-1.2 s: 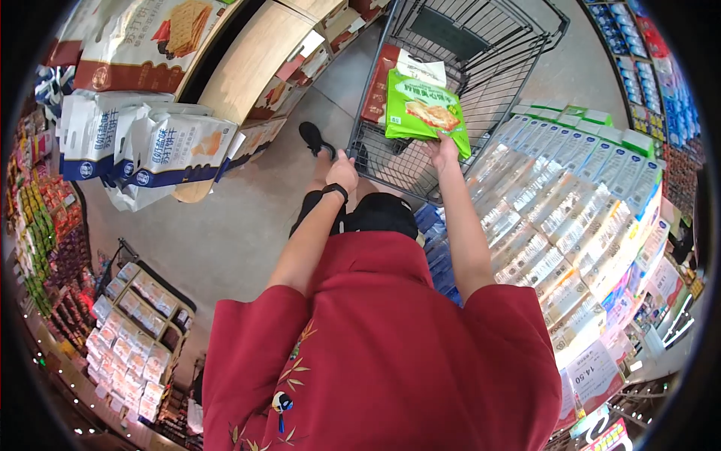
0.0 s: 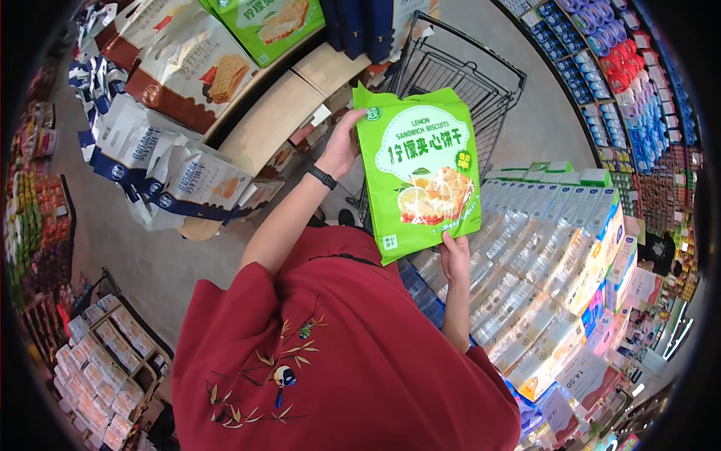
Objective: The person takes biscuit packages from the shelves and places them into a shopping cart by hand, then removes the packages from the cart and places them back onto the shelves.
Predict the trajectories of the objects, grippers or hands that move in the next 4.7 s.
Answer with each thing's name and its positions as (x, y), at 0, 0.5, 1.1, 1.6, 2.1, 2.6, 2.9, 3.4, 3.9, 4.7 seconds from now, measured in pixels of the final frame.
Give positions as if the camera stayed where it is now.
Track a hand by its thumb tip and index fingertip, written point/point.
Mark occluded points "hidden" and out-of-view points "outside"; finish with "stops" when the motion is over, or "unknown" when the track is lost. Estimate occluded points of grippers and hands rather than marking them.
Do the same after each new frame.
green lemon sandwich biscuit bag: (420, 173) (446, 127) (368, 99) (307, 76) (292, 54) (293, 52) (294, 36) stops
left hand: (364, 111)/(372, 107) (372, 140)/(367, 93) (253, 89)/(250, 82) (250, 51)/(248, 52) (251, 23)/(250, 24) (253, 22)/(253, 24) (253, 29)/(247, 31) (291, 96)/(291, 99) (352, 145)/(352, 146) (412, 102)/(409, 98)
right hand: (445, 234)/(443, 220) (422, 159)/(404, 138) (369, 113)/(351, 106) (342, 70)/(325, 75) (328, 42)/(324, 62) (330, 46)/(329, 62) (332, 55)/(336, 67) (372, 126)/(368, 130) (409, 195)/(401, 195) (416, 178)/(409, 188)

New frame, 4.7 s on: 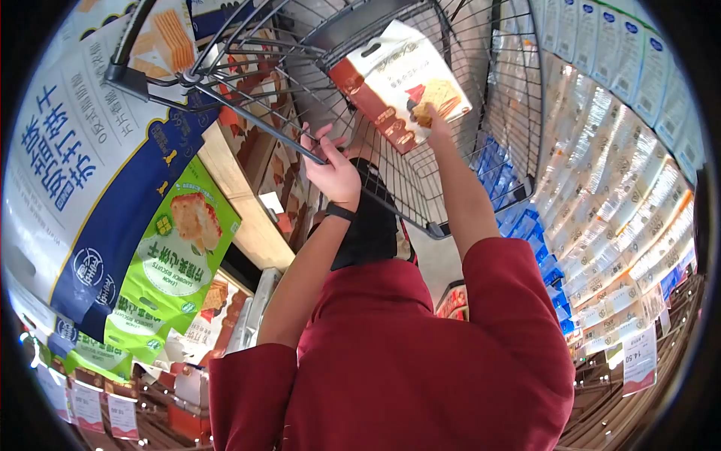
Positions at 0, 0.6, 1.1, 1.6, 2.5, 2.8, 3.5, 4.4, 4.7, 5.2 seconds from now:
white and brown soda cracker bag: (400, 86) (401, 77) (401, 67) (402, 65) (371, 313) (300, 322) (248, 322) (231, 293) stops
left hand: (325, 137)/(312, 124) (333, 136)/(315, 119) (331, 137)/(315, 120) (332, 136)/(316, 120) (309, 399)/(312, 374) (264, 390)/(267, 382) (243, 385)/(244, 378) (213, 342)/(212, 336) (211, 340)/(209, 333) (244, 363)/(234, 368)
right hand: (429, 105)/(430, 114) (428, 100)/(433, 106) (429, 87)/(431, 82) (428, 79)/(433, 72) (456, 306)/(453, 274) (365, 303)/(344, 278) (264, 290)/(258, 276) (240, 264)/(254, 243) (239, 262)/(258, 242) (288, 270)/(281, 257)

